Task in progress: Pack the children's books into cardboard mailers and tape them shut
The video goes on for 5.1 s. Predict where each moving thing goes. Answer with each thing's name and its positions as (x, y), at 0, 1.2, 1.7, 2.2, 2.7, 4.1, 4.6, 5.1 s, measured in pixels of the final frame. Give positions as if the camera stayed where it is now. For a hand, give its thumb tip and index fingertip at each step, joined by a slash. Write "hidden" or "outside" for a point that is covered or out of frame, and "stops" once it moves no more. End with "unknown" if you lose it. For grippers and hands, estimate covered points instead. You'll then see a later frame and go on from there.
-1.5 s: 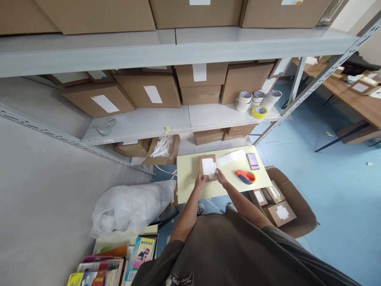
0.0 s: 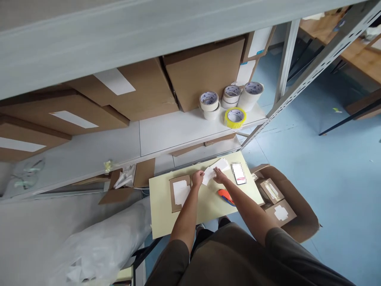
white adhesive label: (208, 175) (220, 177) (169, 206) (159, 201) (169, 203) (207, 210) (152, 203) (105, 230)
translucent label backing sheet: hidden hidden hidden hidden hidden hidden (192, 202) (125, 195)
left hand: (204, 174)/(205, 173) (217, 176)/(215, 173) (168, 214)/(168, 215) (160, 214)/(167, 206) (171, 215)/(174, 207) (202, 211)/(202, 209) (145, 210)/(153, 206) (97, 239)/(107, 233)
right hand: (214, 179)/(213, 169) (230, 178)/(229, 176) (172, 204)/(173, 194) (167, 220)/(170, 219) (179, 220)/(182, 220) (207, 219)/(210, 215) (195, 205)/(201, 200) (122, 198)/(133, 192)

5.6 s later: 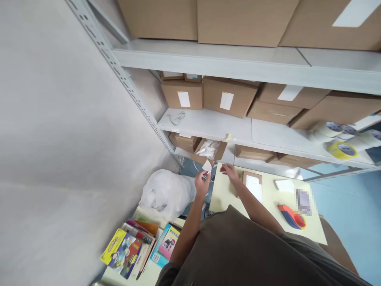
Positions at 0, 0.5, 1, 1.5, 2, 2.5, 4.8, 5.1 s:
small cardboard mailer with white labels: (252, 187) (252, 187) (252, 187) (252, 187) (252, 187) (251, 183) (229, 176) (238, 172)
white adhesive label: (207, 166) (249, 177) (252, 183) (249, 184) (247, 186) (247, 187) hidden hidden
left hand: (210, 173)/(209, 173) (250, 189)/(246, 179) (250, 186)/(245, 181) (244, 187)/(242, 183) (241, 189)/(239, 185) (243, 187)/(243, 184) (233, 186)/(230, 178) (243, 184)/(239, 176)
right hand: (222, 163)/(222, 167) (252, 181)/(253, 187) (257, 188)/(259, 185) (253, 191)/(255, 190) (249, 193)/(250, 192) unknown

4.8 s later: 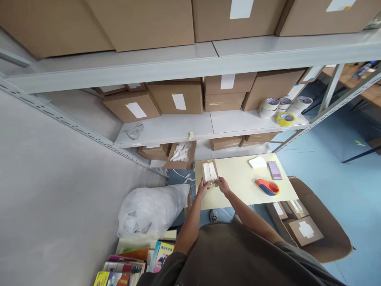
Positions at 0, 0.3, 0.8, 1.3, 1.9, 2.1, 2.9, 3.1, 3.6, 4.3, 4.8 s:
small cardboard mailer with white labels: (210, 172) (216, 166) (268, 170) (313, 185) (304, 201) stops
orange and blue tape dispenser: (268, 187) (268, 187) (268, 187) (268, 187) (268, 187) (268, 187) (268, 187) (268, 187) (269, 183) (265, 180) (268, 169)
left hand: (212, 181)/(208, 175) (219, 176)/(215, 170) (280, 179)/(275, 170) (341, 188)/(332, 179) (327, 169)/(317, 162) (312, 163)/(306, 158) (245, 160)/(241, 156) (247, 168)/(243, 164) (259, 187)/(254, 182) (255, 185)/(251, 180) (263, 165)/(261, 163)
right hand: (217, 178)/(216, 178) (226, 175)/(226, 174) (286, 185)/(287, 184) (349, 200)/(347, 196) (364, 183)/(360, 180) (343, 171)/(338, 167) (265, 163)/(265, 156) (268, 173)/(268, 166) (266, 189)/(265, 183) (263, 185)/(263, 181) (267, 175)/(269, 168)

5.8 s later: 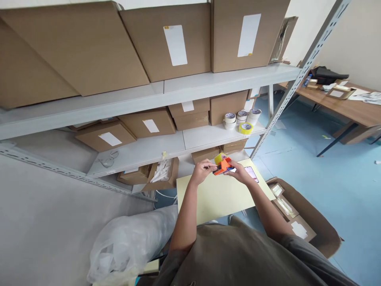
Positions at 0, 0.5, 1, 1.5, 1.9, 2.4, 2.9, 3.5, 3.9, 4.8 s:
orange and blue tape dispenser: (223, 165) (230, 159) (229, 158) (231, 159) (231, 149) (216, 135) stops
left hand: (218, 167)/(217, 168) (227, 157)/(225, 160) (221, 154)/(223, 157) (221, 154)/(221, 156) (222, 156)/(212, 145) (208, 160)/(201, 151) (207, 166)/(204, 159) (202, 192)/(199, 183) (171, 244)/(161, 233) outside
right hand: (224, 174)/(225, 168) (232, 166)/(231, 161) (232, 165)/(231, 159) (234, 165)/(234, 160) (232, 155)/(233, 150) (218, 138)/(217, 135) (215, 142)/(213, 135) (217, 177)/(213, 170) (186, 210)/(181, 200) outside

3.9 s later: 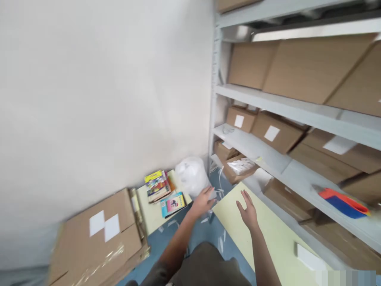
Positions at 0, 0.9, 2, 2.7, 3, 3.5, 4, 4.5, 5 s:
yellow and purple children's book: (156, 184) (150, 184) (152, 190) (183, 177) (231, 194) (301, 227) (288, 203) (299, 205) (287, 203)
left hand: (214, 200)/(216, 188) (146, 194)/(144, 188) unknown
right hand: (239, 201)/(241, 191) (161, 184)/(162, 176) (160, 196)/(160, 189) (189, 189)/(191, 184) (235, 210)/(236, 199) (307, 250)/(308, 237) (295, 220)/(301, 214) (290, 219)/(298, 210) (295, 219)/(295, 218)

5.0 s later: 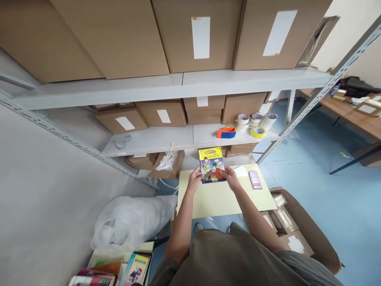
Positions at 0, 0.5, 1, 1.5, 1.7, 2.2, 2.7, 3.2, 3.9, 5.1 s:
orange and blue tape dispenser: (226, 133) (226, 133) (226, 133) (226, 133) (226, 133) (226, 133) (224, 132) (227, 134) (238, 175) (254, 199)
yellow and purple children's book: (212, 164) (210, 181) (206, 182) (189, 183) stops
left hand: (205, 174)/(203, 165) (207, 186)/(202, 183) (203, 195)/(200, 190) (186, 194)/(184, 189) (186, 188)/(184, 184) (208, 163)/(206, 158) (219, 154)/(214, 148) (209, 158)/(204, 152) (214, 177)/(212, 170) (181, 216)/(177, 209)
right hand: (220, 172)/(221, 169) (219, 183)/(220, 182) unknown

